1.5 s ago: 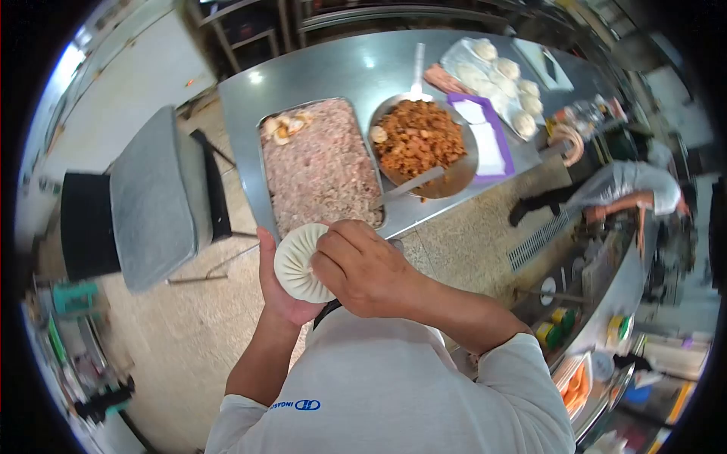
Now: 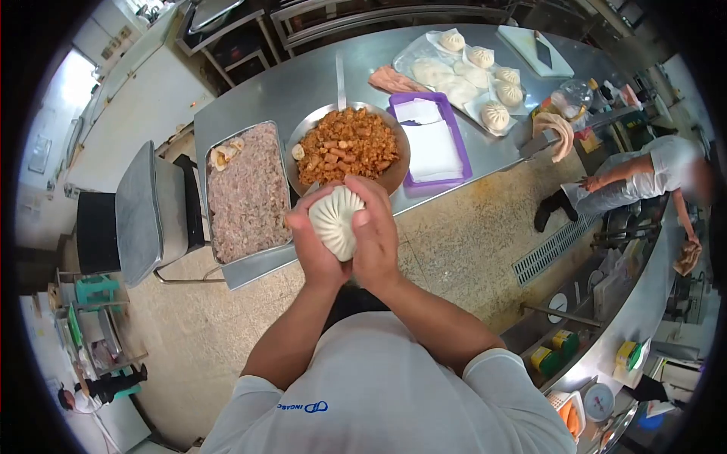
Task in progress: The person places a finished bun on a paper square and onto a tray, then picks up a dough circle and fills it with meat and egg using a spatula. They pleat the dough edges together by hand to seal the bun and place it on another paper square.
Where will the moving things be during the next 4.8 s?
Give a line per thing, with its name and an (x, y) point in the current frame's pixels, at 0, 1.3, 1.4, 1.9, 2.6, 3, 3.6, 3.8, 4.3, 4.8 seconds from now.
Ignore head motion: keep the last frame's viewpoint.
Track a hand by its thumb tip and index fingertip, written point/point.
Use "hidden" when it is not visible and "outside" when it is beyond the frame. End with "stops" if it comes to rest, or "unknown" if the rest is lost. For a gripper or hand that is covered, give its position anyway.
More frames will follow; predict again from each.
pleated white bun: (337, 221) (505, 186) (505, 181) (501, 186) (490, 190) (494, 149) (490, 146) (482, 146) (461, 69) (431, 48)
white paper square: (433, 152) (433, 152) (433, 152) (434, 146) (435, 148) (481, 120) (467, 124) (463, 130) (452, 65) (426, 47)
left hand: (278, 223)/(323, 188) (421, 137)/(416, 129) (421, 134)/(416, 127) (420, 124)/(422, 119) (427, 134)/(432, 119) (482, 126)/(484, 111) (471, 118)/(468, 109) (466, 115)/(466, 109) (444, 47)/(451, 53) (442, 77)/(445, 86)
right hand: (348, 214)/(354, 175) (543, 158)/(514, 148) (542, 152)/(513, 144) (534, 159)/(507, 147) (519, 164)/(500, 153) (497, 132)/(516, 114) (490, 132)/(509, 103) (481, 132)/(498, 99) (465, 60)/(467, 38) (440, 37)/(438, 30)

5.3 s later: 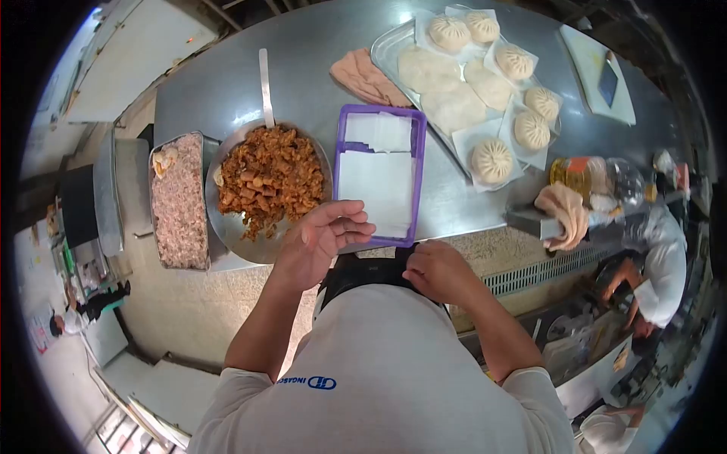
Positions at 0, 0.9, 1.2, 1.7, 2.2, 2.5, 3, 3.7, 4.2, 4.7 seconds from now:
flat dough circle: (425, 70) (425, 70) (425, 70) (425, 70) (425, 70) (425, 70) (424, 68) (306, 128) (178, 271) (145, 305)
left hand: (298, 224)/(357, 200) (295, 322)/(366, 312) (339, 335)/(407, 317) (258, 267)/(315, 254) (252, 216)/(295, 208) (276, 194)/(323, 185) (254, 195)/(300, 181) (248, 132)/(313, 109) (147, 280)/(167, 250) (127, 315)/(136, 287)
right hand: (409, 272)/(414, 268) (413, 379)/(415, 376) (388, 402)/(393, 393) (409, 302)/(412, 304) (430, 159)/(440, 166) (452, 68)/(460, 71) (433, 57)/(448, 62) (331, 142)/(308, 136) (209, 253)/(205, 246) (203, 264)/(205, 255)

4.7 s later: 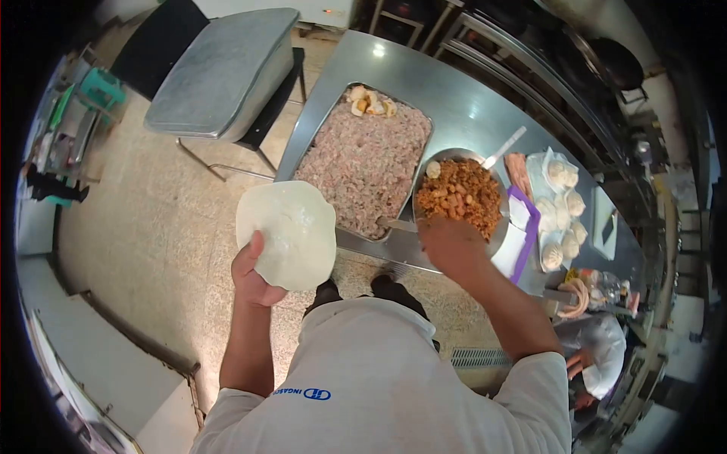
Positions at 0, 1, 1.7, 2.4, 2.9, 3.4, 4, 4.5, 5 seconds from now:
flat dough circle: (286, 235) (404, 282) (411, 273) (402, 246) (452, 240) (433, 238) (434, 261) (417, 266) (404, 287)
flat metal spatula: (404, 226) (501, 242) (485, 254) (489, 257) (475, 253) (469, 266) (471, 279) (459, 277) (479, 250)
left hand: (246, 229)/(284, 200) (396, 270)/(411, 260) (406, 261)/(419, 255) (377, 229)/(408, 210) (445, 216)/(460, 213) (431, 225)/(444, 213) (429, 248)/(446, 238) (408, 259)/(424, 242) (395, 273)/(413, 264)
right hand: (435, 235)/(434, 228) (512, 255)/(508, 243) (495, 268)/(490, 255) (498, 264)/(496, 258) (497, 281)/(496, 270) (501, 289)/(499, 276) (510, 290)/(507, 281) (496, 290)/(493, 281) (509, 269)/(502, 263)

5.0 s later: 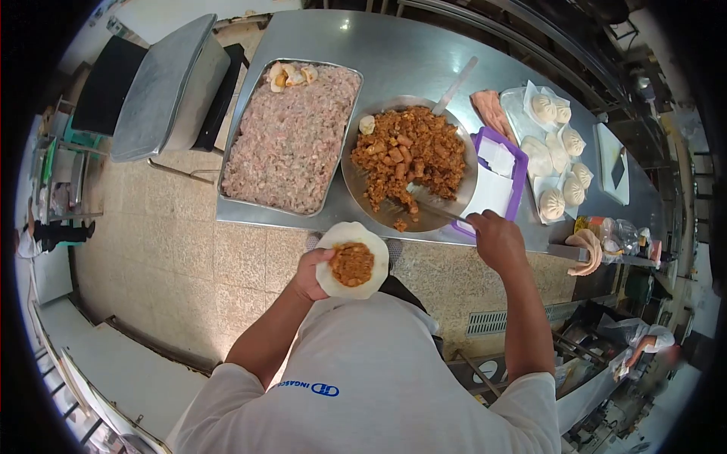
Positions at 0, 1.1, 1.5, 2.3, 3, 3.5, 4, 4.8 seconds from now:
flat dough circle: (351, 261) (343, 230) (315, 226) (236, 245) (225, 237) (219, 243) (243, 208) (226, 200)
flat metal spatula: (438, 208) (385, 240) (357, 239) (308, 111) (265, 167) (265, 184) (266, 205) (274, 214)
left hand: (330, 247)/(359, 234) (325, 233)/(355, 201) (299, 224)/(328, 197) (193, 251)/(229, 215) (196, 237)/(224, 212) (191, 243)/(215, 219) (206, 204)/(239, 177) (190, 204)/(216, 170)
right hand: (482, 226)/(473, 220) (440, 254)/(431, 244) (421, 244)/(406, 234) (346, 122)/(332, 110) (290, 168)/(276, 159) (285, 177)/(274, 172) (305, 212)/(290, 203) (325, 230)/(308, 218)

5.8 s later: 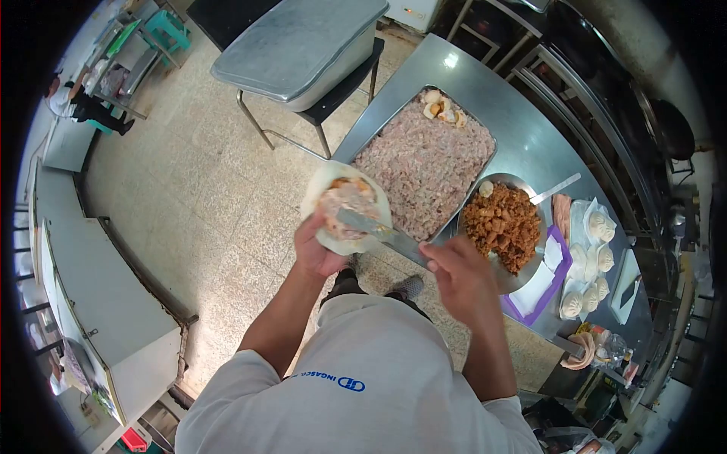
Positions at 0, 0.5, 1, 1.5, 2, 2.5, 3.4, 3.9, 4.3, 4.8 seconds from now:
flat dough circle: (346, 208) (319, 226) (324, 215) (344, 206) (355, 197) (393, 195) (402, 159) (383, 179) (365, 191) (343, 180)
flat metal spatula: (387, 235) (407, 186) (399, 206) (404, 212) (488, 162) (484, 148) (464, 185) (451, 195) (412, 202) (396, 211)
boiled egg piece: (458, 118) (458, 118) (458, 118) (458, 118) (458, 118) (454, 122) (430, 154) (393, 183) (368, 195) (359, 177)
left hand: (310, 203)/(345, 181) (286, 219)/(319, 200) (307, 212)/(332, 197) (329, 206)/(358, 185) (324, 185)/(354, 174) (352, 185)/(387, 169) (403, 164)/(404, 142) (369, 173)/(391, 155) (338, 170)/(371, 162) (333, 171)/(347, 157)
right hand: (440, 260)/(430, 242) (437, 209)/(428, 195) (431, 227)/(426, 218) (438, 244)/(436, 232) (513, 192)/(512, 185) (505, 167)/(504, 162) (504, 207)/(502, 194) (502, 232)/(494, 209) (459, 232)/(450, 212) (445, 240)/(434, 221)

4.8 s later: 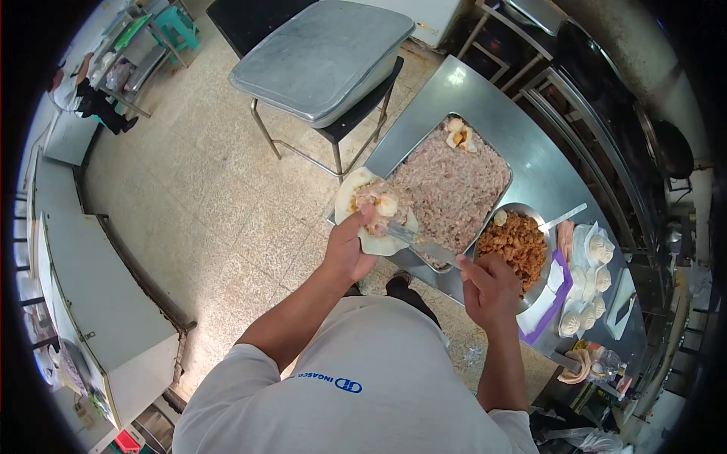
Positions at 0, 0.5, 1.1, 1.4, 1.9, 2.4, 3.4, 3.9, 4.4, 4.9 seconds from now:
flat dough circle: (375, 211) (375, 214) (363, 258) (308, 278) (291, 281) (265, 295) (292, 272) (374, 269) (434, 283) (453, 303)
flat metal spatula: (425, 244) (456, 237) (494, 256) stops
boiled egg piece: (386, 205) (380, 212) hidden hidden hidden (294, 279) (309, 273) (380, 266) (430, 276) (438, 293)
left hand: (367, 203)/(379, 188) (335, 198)/(371, 180) (347, 255)/(363, 237) (309, 296)/(287, 257) (280, 279)/(277, 258) (239, 293)/(247, 260) (279, 261)/(289, 238) (374, 268)/(382, 238) (442, 271)/(438, 249) (448, 300)/(448, 270)
right hand: (470, 273)/(462, 257) (485, 273)/(484, 259) (410, 227)/(365, 226) (325, 233)/(293, 247) (284, 241)/(271, 255) (282, 255)/(255, 256) (322, 232)/(295, 229) (423, 247)/(388, 231) (470, 261)/(438, 251) (497, 277)/(465, 268)

